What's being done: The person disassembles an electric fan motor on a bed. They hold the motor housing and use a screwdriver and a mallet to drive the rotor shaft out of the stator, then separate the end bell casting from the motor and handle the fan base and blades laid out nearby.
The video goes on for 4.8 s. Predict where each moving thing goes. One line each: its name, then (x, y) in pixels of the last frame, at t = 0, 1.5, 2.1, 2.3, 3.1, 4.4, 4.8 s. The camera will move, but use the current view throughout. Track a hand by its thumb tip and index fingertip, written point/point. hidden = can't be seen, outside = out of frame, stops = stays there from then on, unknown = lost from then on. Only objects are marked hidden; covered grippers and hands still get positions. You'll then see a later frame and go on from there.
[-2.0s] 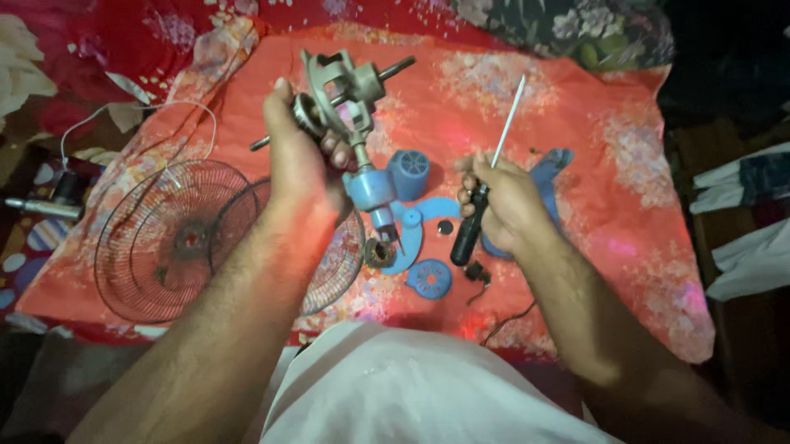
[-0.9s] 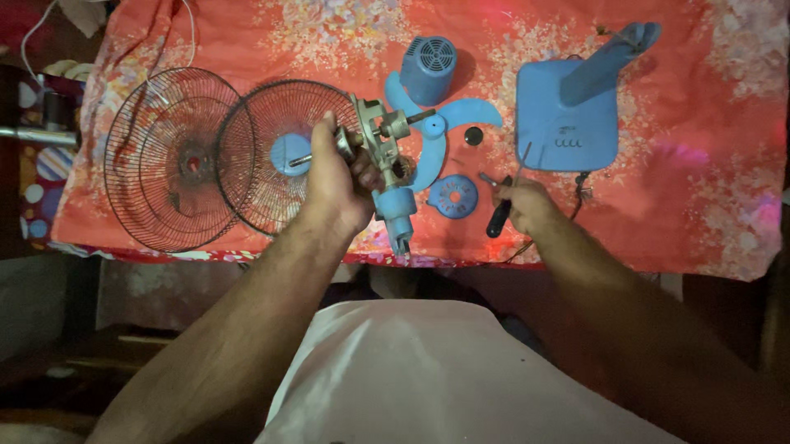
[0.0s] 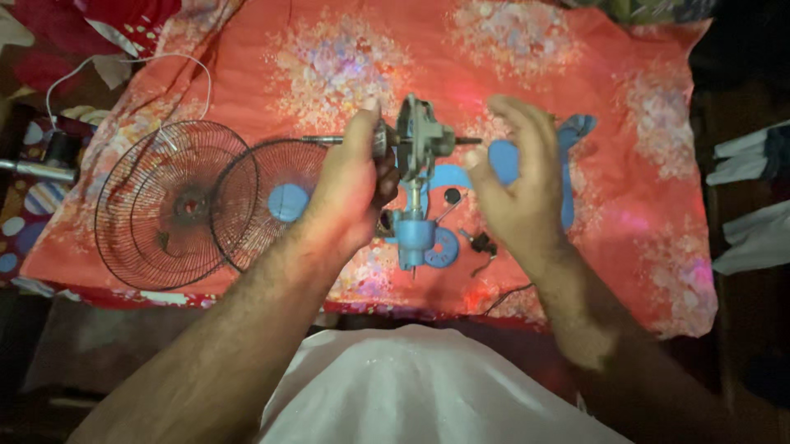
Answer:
metal motor end bell with blue neck: (418, 150) (451, 85) (528, 80) (523, 85) (500, 105) (471, 78) (466, 69)
metal rotor with shaft: (384, 141) (442, 92) (464, 99) (451, 109) (435, 121) (419, 100) (411, 89)
left hand: (372, 103)/(384, 140) (437, 66)/(504, 84) (428, 139)/(382, 82) (471, 152)/(460, 59) (470, 160)/(437, 121) (457, 126)/(438, 95) (429, 112)/(397, 70)
right hand: (471, 150)/(495, 103) (440, 79)/(479, 20) (558, 74)/(554, 54) (560, 70)/(537, 59) (527, 109)/(509, 61) (516, 71)/(482, 23) (458, 73)/(452, 42)

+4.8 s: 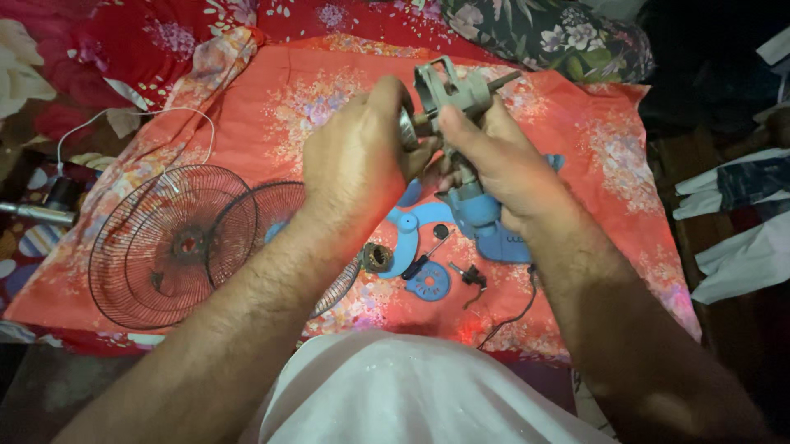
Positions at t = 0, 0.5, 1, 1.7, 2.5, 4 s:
metal motor end bell with blue neck: (453, 109) (451, 134) (459, 126) (449, 164) (518, 130) (502, 135)
metal rotor with shaft: (406, 127) (411, 142) (410, 135) (410, 167) (373, 153) (449, 109)
left hand: (422, 146)/(394, 111) (423, 163)/(398, 135) (418, 167)/(403, 149) (417, 180)/(402, 153) (387, 147)/(382, 160) (424, 103)/(427, 80)
right hand: (448, 110)/(440, 89) (440, 122)/(431, 140) (442, 135)/(445, 127) (453, 135)/(440, 149) (562, 88)/(507, 116) (574, 107)/(489, 118)

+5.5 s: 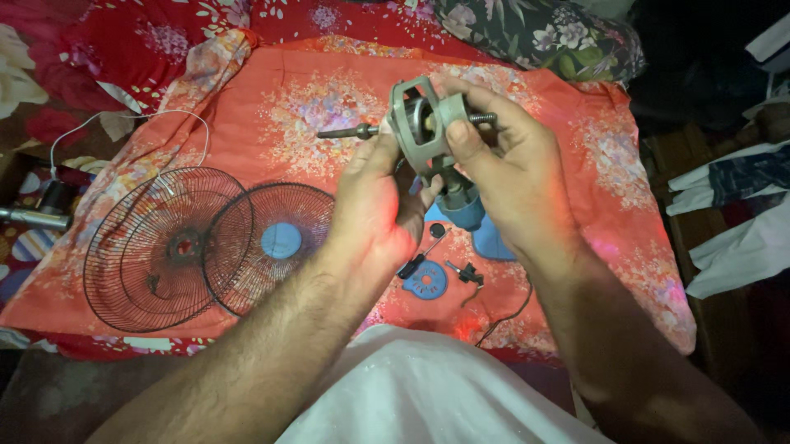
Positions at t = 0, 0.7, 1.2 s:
metal motor end bell with blue neck: (430, 131) (437, 132) (464, 127)
metal rotor with shaft: (415, 125) (428, 130) (454, 125)
left hand: (387, 131)/(403, 125) (401, 118)/(443, 134) (455, 171)/(401, 123)
right hand: (452, 128)/(447, 85) (451, 121)/(453, 80) (513, 94)/(500, 89)

